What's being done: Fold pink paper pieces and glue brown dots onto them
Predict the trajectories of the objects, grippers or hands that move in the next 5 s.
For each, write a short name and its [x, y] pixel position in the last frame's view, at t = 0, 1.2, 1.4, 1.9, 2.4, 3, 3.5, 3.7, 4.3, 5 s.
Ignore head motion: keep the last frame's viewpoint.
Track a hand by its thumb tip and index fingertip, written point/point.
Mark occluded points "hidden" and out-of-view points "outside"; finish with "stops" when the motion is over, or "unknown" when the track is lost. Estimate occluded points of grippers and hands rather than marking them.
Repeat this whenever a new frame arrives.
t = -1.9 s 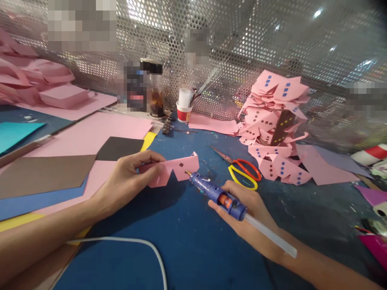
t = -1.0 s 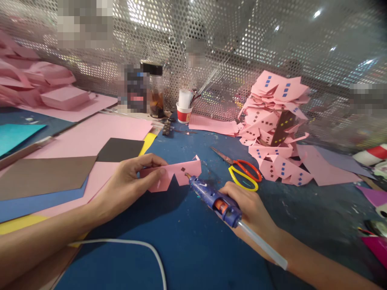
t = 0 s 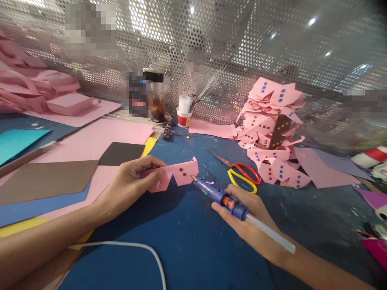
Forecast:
blue hot glue gun: [221, 198] [224, 195] [216, 199] [213, 199] [212, 200] [212, 201] [211, 201] [211, 201] [211, 201] [221, 196]
right hand: [220, 206]/[225, 207] [220, 205]/[232, 213] [214, 207]/[222, 210] [214, 207]/[218, 207] [215, 209]/[218, 207] [218, 207]/[219, 208] [218, 207]/[219, 208] [217, 206]/[219, 209] [217, 208]/[221, 209] [217, 204]/[225, 209]

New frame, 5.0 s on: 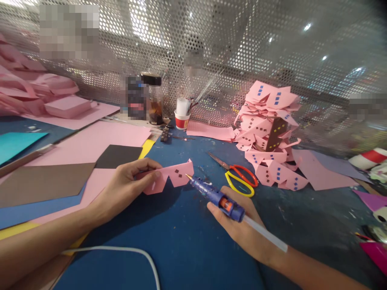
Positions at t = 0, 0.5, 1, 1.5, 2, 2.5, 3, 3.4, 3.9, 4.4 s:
blue hot glue gun: [218, 199] [240, 195] [232, 205] [231, 206] [234, 207] [219, 218] [210, 216] stops
right hand: [214, 207]/[222, 212] [235, 205]/[240, 213] [230, 215]/[236, 221] [229, 216]/[236, 222] [229, 214]/[238, 222] [227, 220]/[226, 219] [220, 218]/[218, 213] [217, 217]/[217, 213] stops

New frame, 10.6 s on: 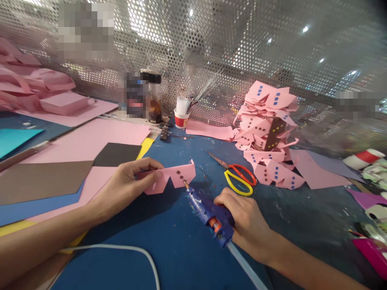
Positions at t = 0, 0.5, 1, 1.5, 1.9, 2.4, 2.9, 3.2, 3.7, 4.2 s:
notched pink paper piece with brown dots: [171, 176] [177, 177] [201, 197] [203, 202] [216, 210] [229, 212] [218, 197] [218, 199] [219, 201] [220, 202]
blue hot glue gun: [211, 215] [241, 173] [251, 176] [254, 178] [270, 183] [280, 193] [241, 231] [231, 231] [228, 229] [227, 230]
left hand: [161, 171]/[162, 173] [169, 175]/[169, 177] [195, 197]/[192, 194] [196, 202]/[194, 194] [208, 211]/[207, 198] [202, 210]/[200, 200] [196, 206]/[192, 201] [197, 207]/[193, 204] [197, 208]/[193, 206] [197, 209]/[193, 208]
right hand: [216, 214]/[216, 210] [226, 187]/[228, 190] [235, 192]/[235, 194] [236, 195]/[235, 198] [252, 203]/[246, 199] [263, 207]/[257, 204] [238, 250]/[244, 243] [228, 247]/[239, 245] [230, 243]/[238, 244] [229, 243]/[237, 244]

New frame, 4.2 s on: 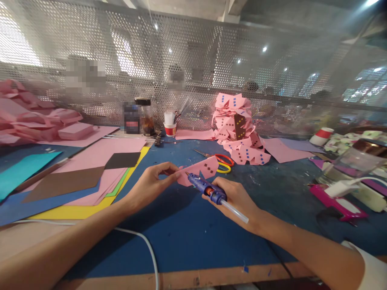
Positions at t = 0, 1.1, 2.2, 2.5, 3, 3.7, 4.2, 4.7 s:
notched pink paper piece with brown dots: [198, 169] [198, 169] [197, 169] [197, 168] [197, 167] [197, 168] [196, 166] [173, 146]
blue hot glue gun: [207, 188] [207, 189] [208, 190] [207, 190] [210, 185] [208, 186] [210, 185] [220, 169]
left hand: [181, 173]/[181, 178] [182, 173]/[181, 177] [182, 173]/[181, 177] [182, 173]/[180, 179] [181, 172]/[180, 176] [182, 173]/[181, 178] [181, 171]/[180, 175] [161, 154]/[161, 158]
right hand: [209, 197]/[214, 195] [210, 197]/[216, 196] [217, 196]/[219, 197] [216, 196]/[218, 196] [209, 193]/[220, 197] [212, 196]/[218, 197] [208, 193]/[220, 197] [214, 178]/[222, 187]

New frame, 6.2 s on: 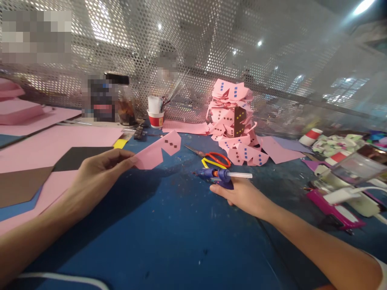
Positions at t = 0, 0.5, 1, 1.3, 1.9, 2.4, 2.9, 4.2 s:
notched pink paper piece with brown dots: [157, 151] [158, 150] [161, 152] [169, 157] [184, 174] [185, 176] [187, 178] [184, 174]
blue hot glue gun: [216, 176] [215, 176] [220, 174] [224, 179] [203, 209] stops
left hand: [140, 159]/[139, 162] [141, 159]/[140, 161] [141, 161]/[141, 164] [150, 168]/[150, 170] [159, 182]/[161, 185] stops
right hand: [214, 185]/[212, 184] [213, 185]/[211, 182] [214, 186]/[225, 195] [214, 193]/[228, 205] [209, 214]/[210, 212] [207, 213]/[209, 211] [208, 213]/[210, 212] [208, 211]/[213, 212]

